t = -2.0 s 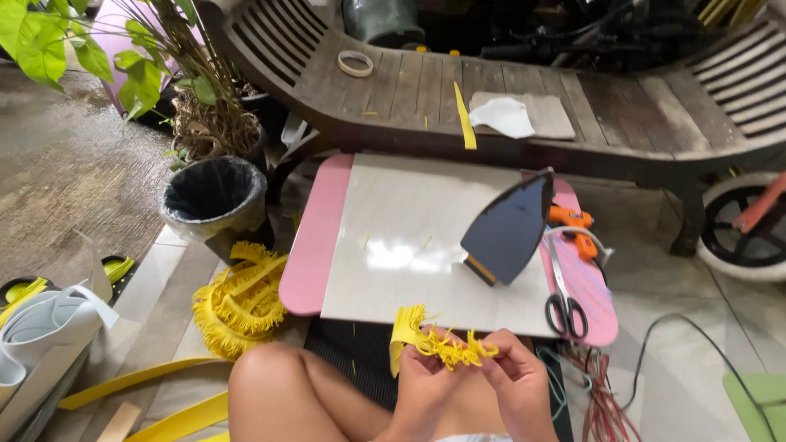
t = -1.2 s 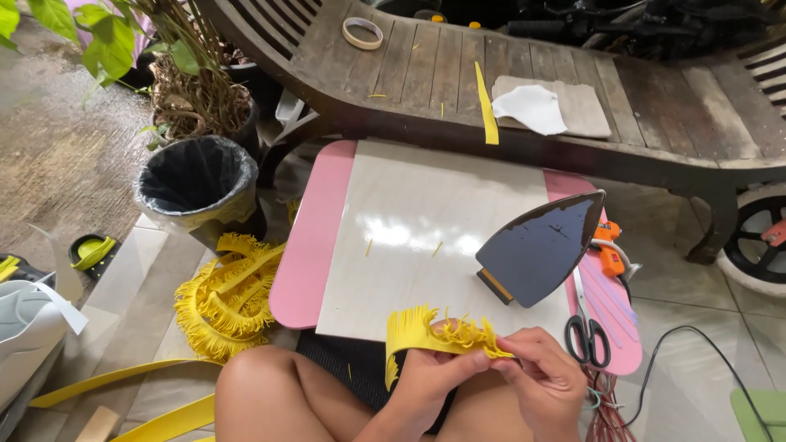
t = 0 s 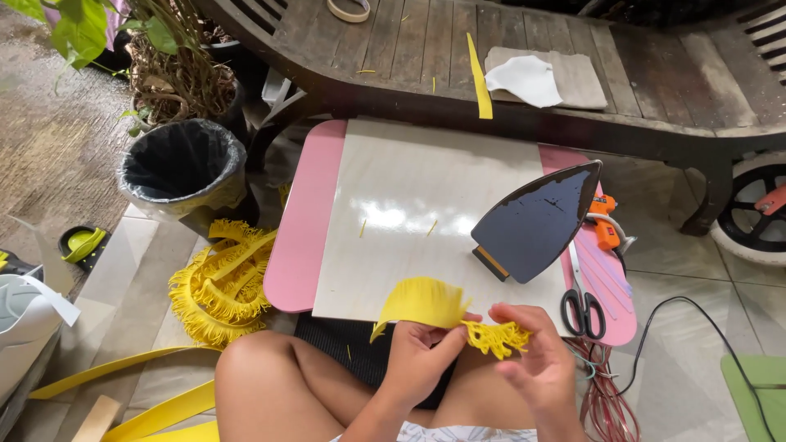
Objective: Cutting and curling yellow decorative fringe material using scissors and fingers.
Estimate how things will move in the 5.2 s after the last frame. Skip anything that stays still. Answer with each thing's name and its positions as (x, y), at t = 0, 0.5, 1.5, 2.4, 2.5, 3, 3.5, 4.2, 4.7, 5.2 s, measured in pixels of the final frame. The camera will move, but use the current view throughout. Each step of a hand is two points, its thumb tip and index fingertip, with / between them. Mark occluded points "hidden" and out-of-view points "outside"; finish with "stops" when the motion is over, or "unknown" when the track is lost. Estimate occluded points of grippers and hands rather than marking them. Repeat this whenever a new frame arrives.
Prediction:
short yellow fringe strip: (450, 312) (453, 314) (442, 303) (442, 298) (448, 301) (472, 274) (482, 242) stops
black-handled scissors: (580, 292) (580, 292) (580, 292) (580, 292) (580, 292) (580, 292) (576, 287) (605, 305) (559, 319) (553, 311)
left hand: (465, 328)/(477, 320) (475, 335)/(479, 322) (466, 326)/(464, 318) (452, 311)/(454, 300) (461, 319)/(464, 313) (459, 285)/(459, 276) (470, 249)/(469, 241) (473, 247)/(466, 249) (475, 249)/(467, 250) (468, 240)/(460, 240)
right hand: (500, 364)/(500, 311) (478, 339)/(490, 324) (485, 345)/(492, 343) (566, 330)/(554, 314) (536, 346)/(534, 313) (516, 324)/(517, 327) (566, 302)/(575, 297) (607, 320)/(611, 306) (570, 335)/(564, 325) (569, 328)/(565, 321)

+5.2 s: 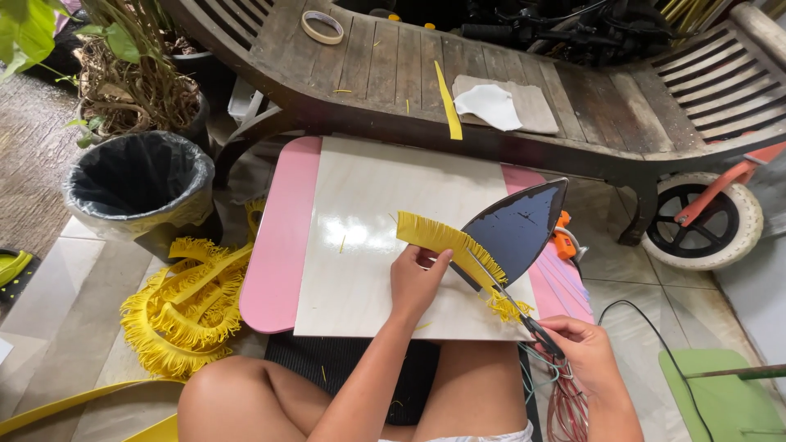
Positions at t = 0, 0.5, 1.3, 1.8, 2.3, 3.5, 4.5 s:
right hand: (540, 332)/(536, 326) (546, 327)/(543, 325) (541, 325)/(540, 328) (548, 323)/(545, 324) (549, 319)/(547, 320) (542, 325)/(537, 323) (555, 327)/(550, 325)

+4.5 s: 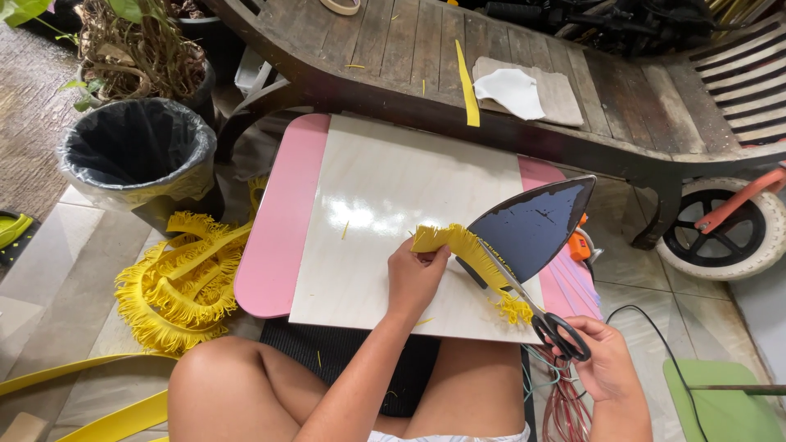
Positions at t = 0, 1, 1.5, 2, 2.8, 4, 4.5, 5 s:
black-handled scissors: (538, 314) (536, 311) (536, 310) (536, 310) (528, 310) stops
right hand: (562, 332)/(557, 330) (560, 324)/(557, 322) (560, 324)/(556, 321) (559, 325)/(556, 320) (550, 324)/(548, 328) (551, 314)/(550, 312) (555, 315)/(554, 312) (553, 319)/(554, 318)

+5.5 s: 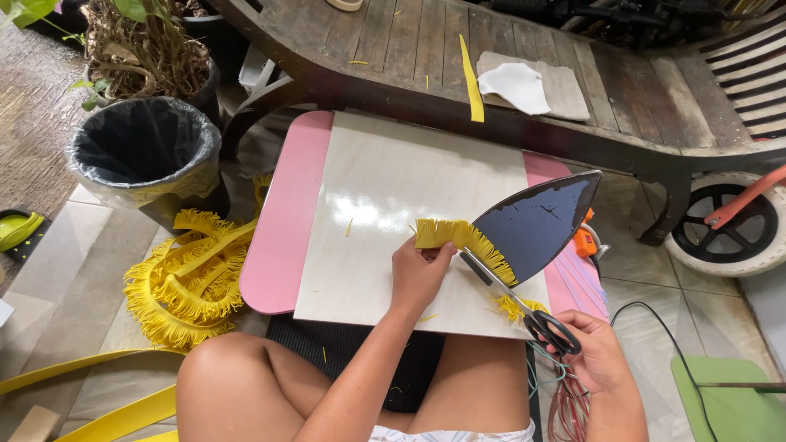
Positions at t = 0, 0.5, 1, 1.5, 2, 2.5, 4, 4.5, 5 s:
short yellow fringe strip: (479, 247) (479, 247) (478, 248) (476, 246) (473, 246) (471, 248) (473, 255) (447, 266) (463, 327)
black-handled scissors: (528, 312) (528, 313) (529, 315) (537, 317) (543, 315) (525, 303) (620, 327) (571, 306) (570, 310)
left hand: (451, 246)/(446, 244) (450, 246)/(445, 244) (450, 246)/(446, 243) (449, 245)/(445, 243) (450, 246)/(445, 244) (450, 245)/(446, 242) (444, 248)/(441, 273) (428, 259)/(432, 257) (442, 326)/(444, 325)
right hand: (552, 328)/(550, 327) (552, 325)/(551, 326) (552, 329)/(549, 329) (561, 335)/(557, 333) (567, 331)/(565, 336) (548, 317)/(547, 317) (635, 361)/(617, 351) (574, 325)/(580, 324) (591, 333)/(549, 319)

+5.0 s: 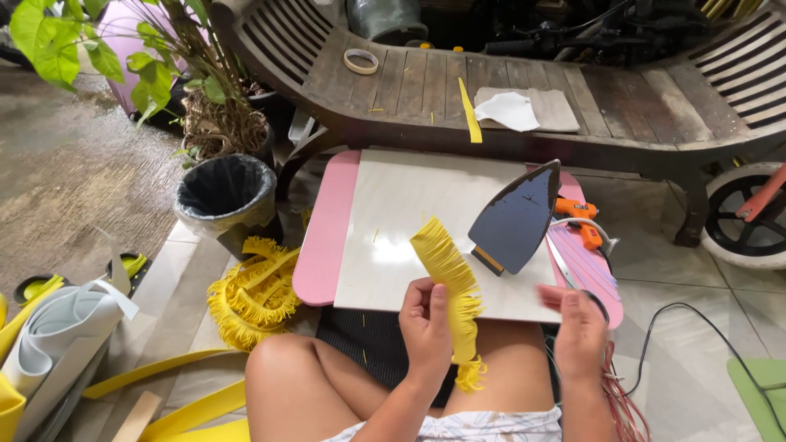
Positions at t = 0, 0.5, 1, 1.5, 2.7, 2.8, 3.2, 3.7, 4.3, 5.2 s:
short yellow fringe strip: (457, 289) (437, 292) (412, 294) (403, 289) (388, 294) (391, 295) (389, 289) (428, 310) (413, 305) (429, 309)
left hand: (439, 287)/(443, 289) (426, 309)/(427, 310) (418, 313)/(411, 329) (418, 310)/(411, 329) (379, 303)/(378, 319) (387, 301)/(382, 317) (378, 304)/(384, 315) (440, 323)/(430, 331) (426, 322)/(429, 339) (439, 319)/(429, 316)
right hand: (573, 293)/(543, 291) (435, 298)/(429, 296) (427, 291)/(434, 317) (399, 311)/(423, 327) (414, 319)/(422, 331) (400, 321)/(426, 335) (393, 330)/(412, 346) (440, 289)/(457, 315) (398, 319)/(431, 335) (438, 324)/(453, 325)

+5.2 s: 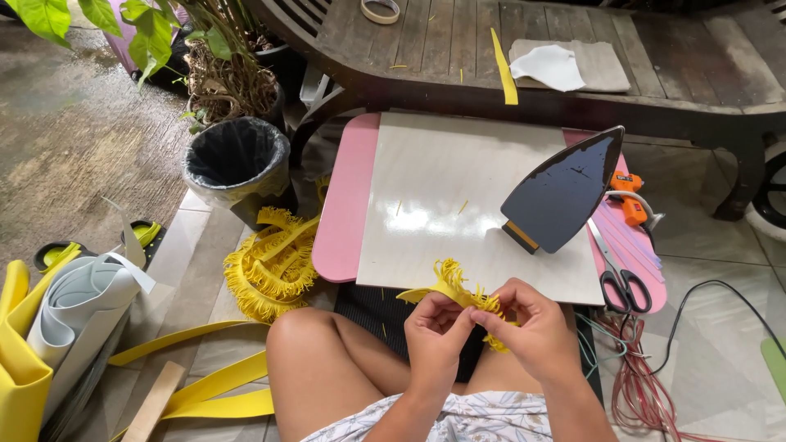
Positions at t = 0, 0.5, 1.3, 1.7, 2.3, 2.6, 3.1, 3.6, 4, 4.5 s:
short yellow fringe strip: (464, 296) (461, 300) (467, 302) (467, 300) (458, 296) (466, 304) (466, 305) (460, 301) (472, 305) (446, 332)
left hand: (476, 308)/(465, 304) (479, 316)/(468, 307) (478, 314)/(479, 308) (482, 309)/(477, 306) (475, 314)/(467, 318) (469, 307)/(464, 306) (478, 315)/(473, 308) (474, 311)/(465, 298) (478, 318)/(479, 307) (476, 338)/(471, 329)
right hand: (475, 312)/(491, 314) (482, 328)/(482, 331) (497, 312)/(500, 292) (486, 317)/(483, 300) (489, 327)/(471, 326) (492, 381)/(489, 378) (492, 320)/(495, 325) (525, 304)/(496, 316) (492, 319)/(486, 306) (483, 346)/(477, 340)

